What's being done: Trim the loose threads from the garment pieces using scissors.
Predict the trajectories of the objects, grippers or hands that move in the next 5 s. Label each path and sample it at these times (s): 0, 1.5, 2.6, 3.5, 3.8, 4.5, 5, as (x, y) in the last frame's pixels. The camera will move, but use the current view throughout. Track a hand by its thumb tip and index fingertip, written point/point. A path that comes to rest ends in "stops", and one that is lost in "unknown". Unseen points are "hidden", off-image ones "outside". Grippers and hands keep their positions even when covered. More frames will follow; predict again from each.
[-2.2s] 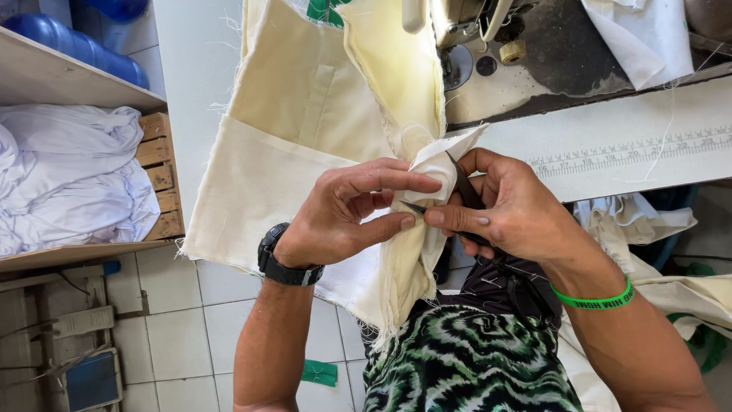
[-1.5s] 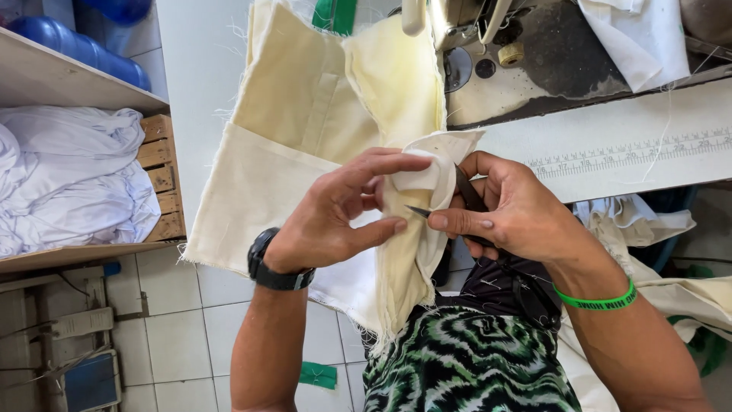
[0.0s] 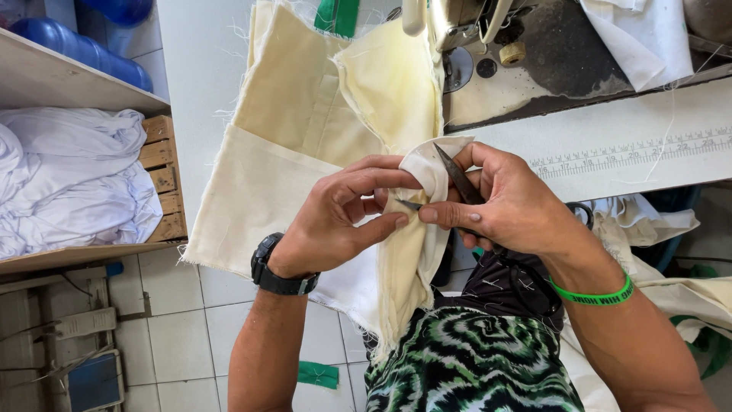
black tailor's scissors: (477, 206) (475, 204) (604, 213) (631, 148) stops
cream tote bag with green handles: (320, 158) (321, 162) (316, 170) (261, 168) (242, 171) (261, 180) (253, 175)
left hand: (406, 219)/(417, 189) (406, 216)/(415, 186) (374, 194)/(360, 135) (287, 153)/(281, 144) (336, 184)/(327, 186) (317, 219)/(313, 226) (343, 207)/(340, 220)
right hand: (422, 215)/(447, 189) (421, 219)/(447, 192) (551, 195)/(562, 176) (539, 126)/(545, 93) (451, 118)/(479, 100) (466, 137)/(490, 95) (474, 133)/(494, 105)

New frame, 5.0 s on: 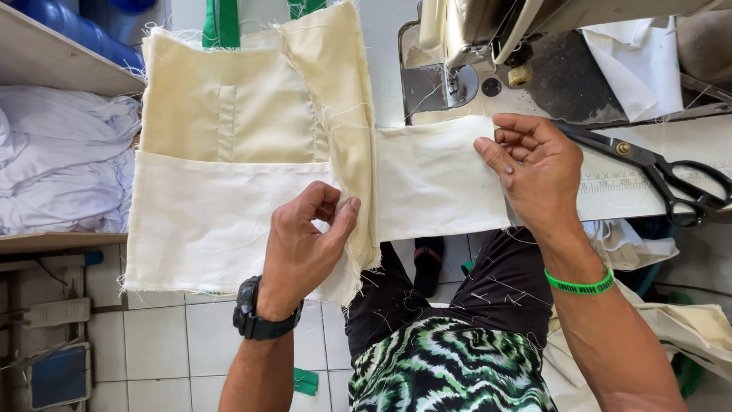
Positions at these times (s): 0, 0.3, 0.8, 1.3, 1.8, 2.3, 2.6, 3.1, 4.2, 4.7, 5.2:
cream tote bag with green handles: (269, 162) (270, 163) (264, 164) (265, 162) (245, 160) (268, 161) (267, 161) (254, 166) (264, 166) (253, 168) (254, 161)
left hand: (353, 201)/(347, 213) (352, 202)/(342, 211) (300, 211)/(294, 210) (324, 191)/(316, 204) (320, 180)/(320, 157) (355, 200)/(355, 170) (376, 187)/(374, 170) (402, 166)/(448, 100) (394, 125)/(401, 135) (387, 133)/(373, 120) (391, 133)/(384, 121)
right hand: (479, 141)/(499, 116) (476, 150)/(498, 118) (485, 170)/(505, 148) (398, 218)/(389, 179) (351, 223)/(325, 179) (458, 190)/(472, 187) (414, 172)/(421, 140) (430, 195)/(466, 101) (427, 236)/(413, 226) (404, 240)/(384, 239) (407, 245)/(388, 247)

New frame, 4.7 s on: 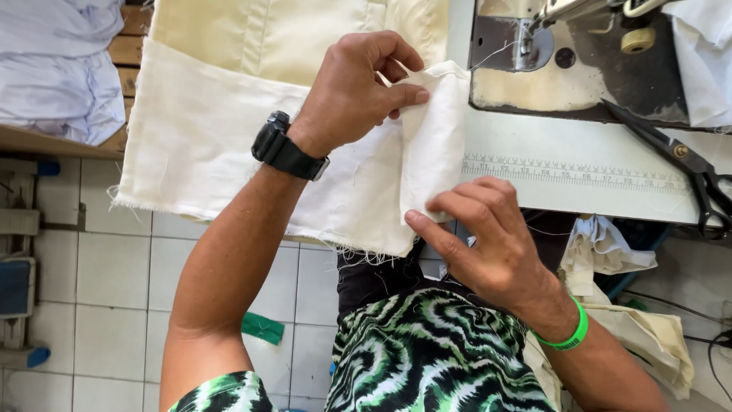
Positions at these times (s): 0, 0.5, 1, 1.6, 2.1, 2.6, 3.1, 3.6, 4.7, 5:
cream tote bag with green handles: (280, 97) (283, 90) (304, 77) (351, 61) (287, 125) (276, 109) (284, 112) (299, 108) (326, 102) (362, 108)
left hand: (427, 95)/(416, 75) (431, 95)/(425, 80) (456, 117)/(447, 106) (485, 67)/(476, 56) (381, 56)/(370, 54) (381, 38)/(374, 33) (408, 40)/(415, 5) outside (351, 103)/(337, 97) (352, 1)/outside
right hand: (432, 217)/(412, 212) (429, 223)/(410, 221) (440, 238)/(435, 222) (515, 184)/(517, 172) (490, 121)/(488, 109) (488, 116)/(496, 106) (513, 117)/(520, 99) (524, 116)/(531, 101) (607, 90)/(605, 99) (657, 113)/(654, 125)

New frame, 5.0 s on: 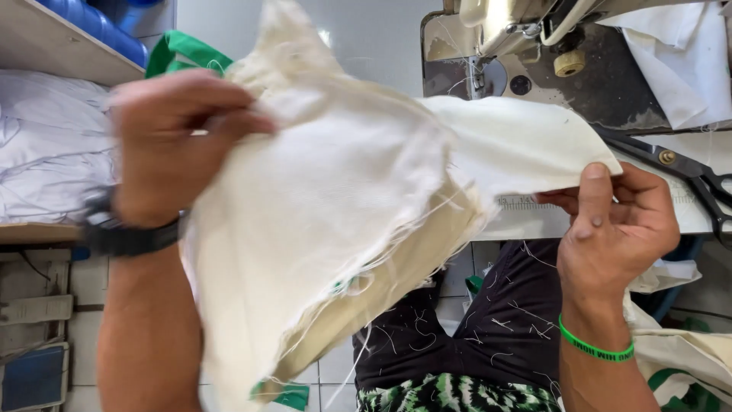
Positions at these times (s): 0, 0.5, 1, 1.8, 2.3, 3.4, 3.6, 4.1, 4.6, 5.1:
cream tote bag with green handles: (320, 195) (299, 192) (276, 157) (259, 154) stops
left hand: (282, 118)/(253, 115) (301, 162)/(271, 116) (326, 159)/(308, 150) unknown
right hand: (598, 166)/(603, 174) (551, 160)/(584, 140) (520, 205)/(538, 175) (521, 158)/(538, 135) (524, 163)/(534, 151) (501, 171)/(515, 154) stops

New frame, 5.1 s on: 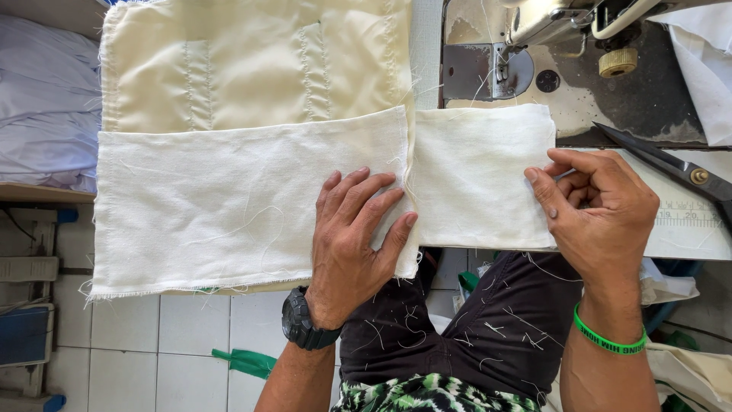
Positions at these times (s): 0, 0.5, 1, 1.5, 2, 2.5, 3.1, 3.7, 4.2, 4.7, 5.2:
cream tote bag with green handles: (270, 128) (270, 128) (270, 128) (270, 128) (270, 128) (270, 128) (270, 128) (270, 128) (270, 128) (270, 128) (288, 131)
right hand: (530, 171)/(548, 157) (529, 170)/(549, 157) (529, 172)/(548, 158) (530, 172)/(549, 157) (529, 172)/(549, 158) (534, 169)/(554, 157) (538, 163)/(554, 156) (538, 163)/(554, 156) (538, 163)/(554, 158) (548, 167)/(574, 160) (539, 177)/(560, 155)

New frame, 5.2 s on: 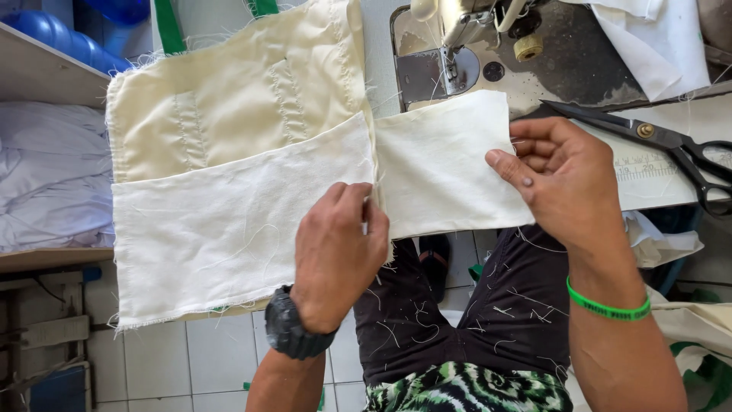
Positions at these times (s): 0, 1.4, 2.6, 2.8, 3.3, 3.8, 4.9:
cream tote bag with green handles: (257, 158) (264, 153) (273, 146) (280, 145) (299, 158) (301, 159) (306, 156)
left hand: (375, 207)/(373, 200) (343, 162)/(374, 137) (359, 108)/(381, 116) (368, 118)/(378, 116) (373, 103)/(386, 110) (364, 121)/(374, 123) (377, 120)/(372, 119)
right hand: (488, 160)/(503, 137) (383, 194)/(368, 158) (419, 223)/(409, 214) (393, 228)/(406, 221) (433, 217)/(434, 193) (423, 224)/(430, 207) (431, 228)/(441, 217)

